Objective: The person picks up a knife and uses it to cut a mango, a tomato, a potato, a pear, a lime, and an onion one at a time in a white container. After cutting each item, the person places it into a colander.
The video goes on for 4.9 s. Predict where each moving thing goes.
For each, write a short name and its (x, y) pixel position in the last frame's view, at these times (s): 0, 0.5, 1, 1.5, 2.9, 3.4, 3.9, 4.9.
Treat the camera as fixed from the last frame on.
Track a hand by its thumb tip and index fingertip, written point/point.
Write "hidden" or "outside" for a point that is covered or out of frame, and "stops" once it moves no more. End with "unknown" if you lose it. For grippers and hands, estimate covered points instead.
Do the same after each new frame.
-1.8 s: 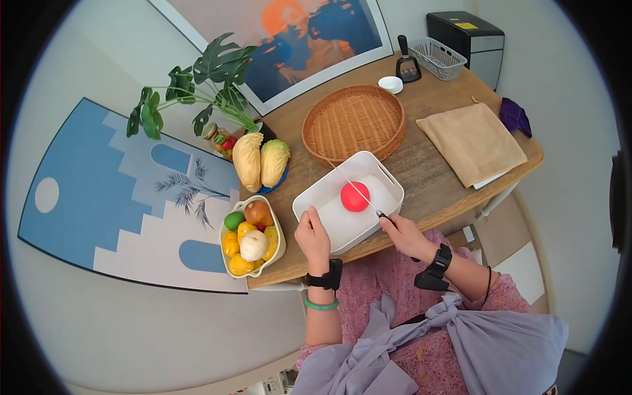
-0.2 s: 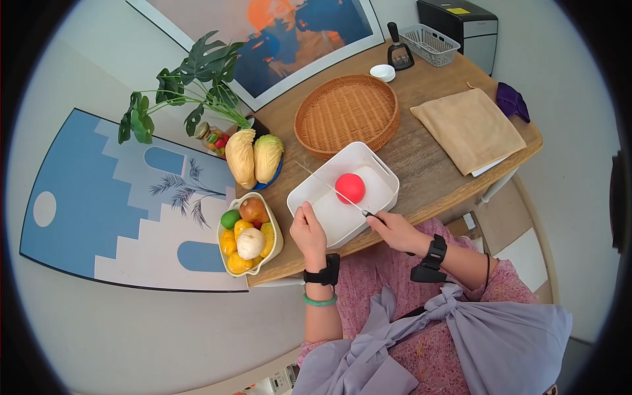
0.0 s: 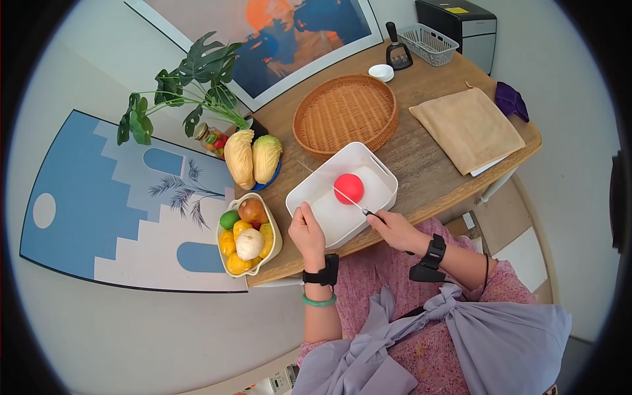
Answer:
long knife with black handle: (354, 203) (367, 194) (379, 189) (374, 193) (371, 192) (369, 193) (367, 194) hidden
left hand: (303, 203)/(309, 218) (312, 198)/(313, 215) (343, 195)/(349, 169) (358, 195)/(337, 181) (356, 202)/(340, 179) (351, 206)/(331, 191) (342, 213)/(335, 211) (325, 209)/(321, 214)
right hand: (369, 217)/(374, 222) (378, 209)/(383, 219) (387, 203)/(387, 215) (382, 205)/(384, 218) stops

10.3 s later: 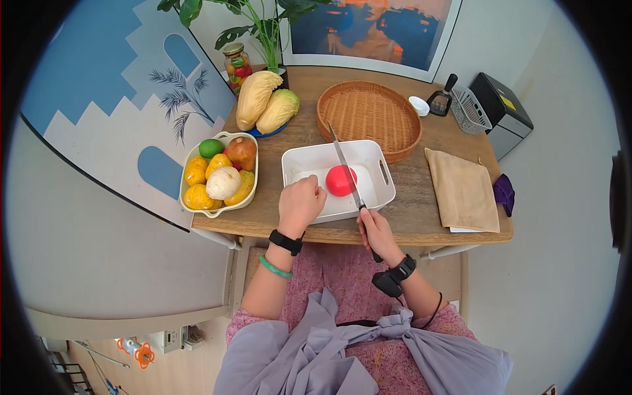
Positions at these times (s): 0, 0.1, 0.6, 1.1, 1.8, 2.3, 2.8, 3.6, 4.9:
long knife with black handle: (357, 195) (358, 195) (362, 195) (362, 193) (363, 192) (366, 190) (372, 191) stops
left hand: (319, 189)/(313, 192) (319, 188)/(312, 192) (319, 189)/(313, 192) (318, 189)/(313, 193) (321, 190)/(314, 193) (322, 190)/(313, 195) (341, 174)/(330, 160) (351, 194)/(349, 166) (347, 197)/(343, 181)

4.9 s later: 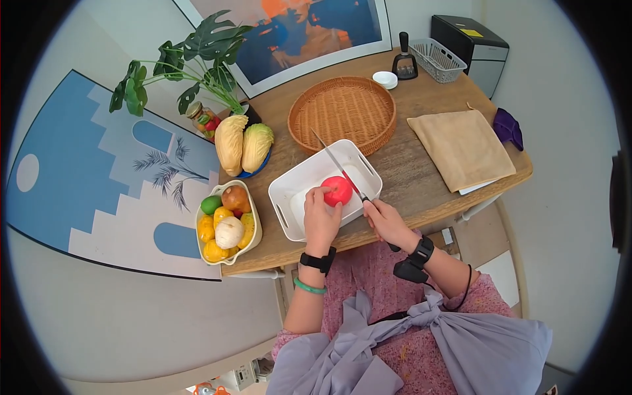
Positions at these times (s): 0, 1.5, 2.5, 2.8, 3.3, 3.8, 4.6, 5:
left hand: (339, 204)/(328, 191) (336, 205)/(323, 192) (337, 204)/(324, 192) (337, 204)/(324, 192) (337, 203)/(324, 192) (336, 204)/(324, 192) (336, 200)/(319, 187) (343, 198)/(321, 179)

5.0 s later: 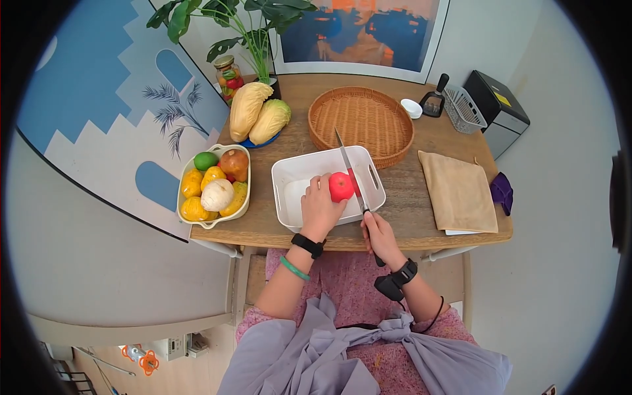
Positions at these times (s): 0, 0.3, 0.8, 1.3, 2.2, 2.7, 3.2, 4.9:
long knife with black handle: (360, 199) (360, 200) (359, 200) (358, 200) (351, 201) (349, 201) (343, 203) (357, 199)
left hand: (344, 201)/(330, 176) (345, 199)/(332, 172) (326, 184)/(306, 153) outside unknown
right hand: (368, 213)/(363, 227) (368, 213)/(363, 228) (366, 213)/(362, 228) (363, 212)/(361, 228) (357, 214)/(354, 229) (354, 214)/(352, 230) (350, 216)/(349, 229) (362, 212)/(358, 225)

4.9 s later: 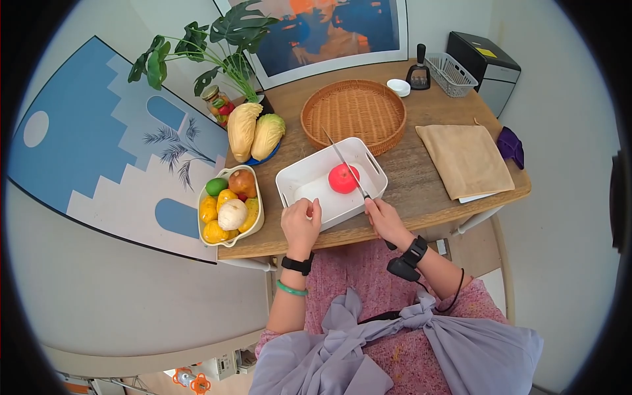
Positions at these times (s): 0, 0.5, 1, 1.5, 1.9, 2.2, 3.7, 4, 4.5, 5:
left hand: (317, 201)/(311, 214) (329, 194)/(326, 181) (344, 192)/(341, 174) (347, 191)/(337, 173) (346, 192)/(337, 175) (345, 192)/(336, 176) (342, 191)/(333, 175) (339, 190)/(331, 172) (342, 191)/(334, 177) (342, 191)/(334, 177)

